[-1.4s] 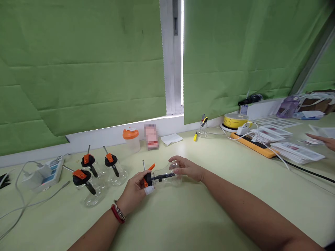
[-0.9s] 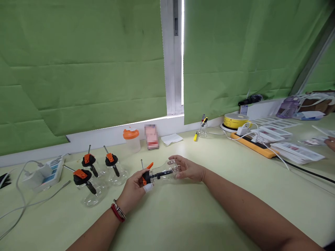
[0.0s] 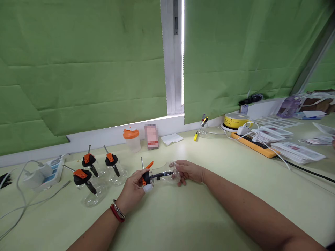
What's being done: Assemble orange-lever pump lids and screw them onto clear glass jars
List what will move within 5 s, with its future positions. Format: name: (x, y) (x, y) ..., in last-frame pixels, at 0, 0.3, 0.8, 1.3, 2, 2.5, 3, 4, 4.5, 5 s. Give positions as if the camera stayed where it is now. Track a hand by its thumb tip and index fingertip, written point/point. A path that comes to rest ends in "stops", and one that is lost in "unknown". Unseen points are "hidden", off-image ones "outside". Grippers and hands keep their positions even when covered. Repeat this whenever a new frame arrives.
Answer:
right hand: (174, 164)/(169, 169) (174, 163)/(168, 165) (175, 161)/(170, 170) (175, 161)/(170, 169) (174, 169)/(169, 163) (175, 169)/(169, 163) (175, 172)/(169, 159) (175, 173)/(169, 159) (175, 172)/(168, 158) (175, 161)/(169, 168)

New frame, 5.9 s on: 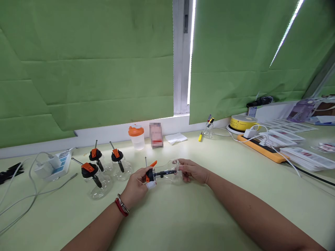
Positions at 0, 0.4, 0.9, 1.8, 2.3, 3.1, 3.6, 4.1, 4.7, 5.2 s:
clear glass jar: (170, 172) (170, 172) (170, 172) (171, 175) (178, 169) (167, 176) (153, 201) (150, 202) stops
black pump lid with metal spout: (150, 175) (150, 175) (150, 175) (152, 173) (179, 153) (166, 161) (152, 172) (149, 174) stops
orange pump lever: (152, 165) (152, 165) (153, 165) (153, 162) (180, 149) (169, 155) (163, 171) (161, 175) stops
black pump cylinder tube: (169, 172) (169, 172) (168, 172) (168, 175) (178, 166) (167, 174) (153, 200) (149, 201) stops
small metal nozzle tip: (146, 158) (146, 157) (145, 158) (149, 146) (181, 138) (182, 144) (176, 165) (174, 168) stops
left hand: (155, 182)/(156, 168) (155, 182)/(156, 169) (156, 182)/(156, 169) (153, 180)/(154, 163) (137, 165)/(119, 153) (162, 184)/(151, 159) (159, 180)/(156, 170) (155, 174)/(154, 172) stops
right hand: (178, 166)/(174, 166) (178, 166)/(174, 167) (178, 166)/(174, 167) (179, 181)/(172, 164) (181, 180)/(178, 164) (165, 191)/(169, 172) (176, 158)/(174, 170) (172, 163)/(175, 170) (171, 165)/(174, 170) (171, 170)/(173, 167)

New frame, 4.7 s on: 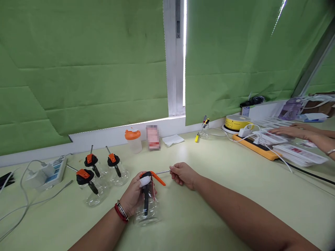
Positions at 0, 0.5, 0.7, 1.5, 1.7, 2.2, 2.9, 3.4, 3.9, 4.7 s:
clear glass jar: (147, 207) (146, 206) (146, 206) (145, 197) (151, 184) (163, 183) (160, 180) (160, 178) (184, 152) (201, 156)
black pump lid with metal spout: (146, 178) (146, 178) (145, 178) (139, 174) (134, 169) (143, 187) (138, 183) (139, 182) (137, 181) (145, 187)
orange pump lever: (158, 178) (157, 178) (156, 178) (148, 170) (140, 160) (142, 173) (142, 164) (142, 162) (139, 162) (149, 168)
black pump cylinder tube: (146, 206) (146, 205) (145, 204) (143, 196) (147, 184) (162, 182) (158, 179) (155, 178) (155, 171) (165, 183)
left hand: (152, 178)/(151, 176) (151, 177)/(150, 176) (150, 176)/(150, 177) (140, 168)/(144, 173) (133, 164)/(138, 165) (148, 174)/(144, 183) (144, 169)/(141, 181) (144, 167)/(141, 180) (141, 167)/(140, 177) (151, 170)/(147, 183)
right hand: (168, 168)/(172, 173) (169, 172)/(171, 169) (168, 169)/(170, 170) (168, 171)/(168, 170) (170, 162)/(169, 174) (165, 170)/(166, 172) (168, 194)/(159, 168) (169, 189)/(158, 176) (186, 163)/(186, 147) (177, 187)/(171, 171)

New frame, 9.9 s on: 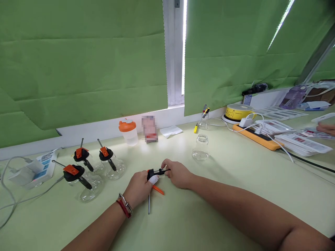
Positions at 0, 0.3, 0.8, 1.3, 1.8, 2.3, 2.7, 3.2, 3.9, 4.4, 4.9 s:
black pump cylinder tube: (164, 172) (163, 171) (163, 172) (163, 172) (163, 172) (168, 167) (177, 165) (181, 160) (185, 156) (181, 166) (179, 163)
right hand: (167, 173)/(162, 169) (168, 173)/(162, 169) (168, 173)/(163, 170) (168, 173)/(163, 169) (167, 173)/(162, 167) (172, 168)/(170, 167) (177, 165)/(177, 167) (180, 160)/(182, 162) (185, 158)/(186, 158) (183, 170)/(182, 167) (180, 168)/(176, 164)

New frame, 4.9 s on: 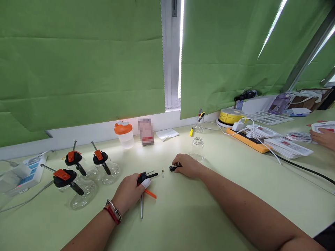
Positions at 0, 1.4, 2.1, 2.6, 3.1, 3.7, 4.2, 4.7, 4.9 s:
black pump lid with metal spout: (142, 178) (141, 181) (151, 189) (160, 217) (149, 190) (166, 163) (162, 170) (129, 187) (108, 191)
orange pump lever: (150, 193) (138, 204) (143, 212) (141, 239) (143, 209) (138, 194) (139, 195) (137, 187) (137, 187)
thin metal piston rod: (150, 172) (151, 180) (157, 187) (152, 177) stops
left hand: (149, 179)/(142, 186) (140, 187)/(141, 187) (149, 199)/(150, 200) (154, 232)/(149, 225) (150, 201)/(149, 197) (145, 180)/(141, 184) (139, 175)/(137, 181) (134, 193)/(132, 189) (114, 191)/(108, 191)
right hand: (176, 171)/(172, 167) (163, 180)/(162, 178) (156, 185)/(158, 188) (155, 180)/(155, 183) (152, 184)/(151, 182) (164, 162)/(166, 163) (161, 167)/(164, 168) (155, 191)/(154, 187) (155, 199)/(153, 194)

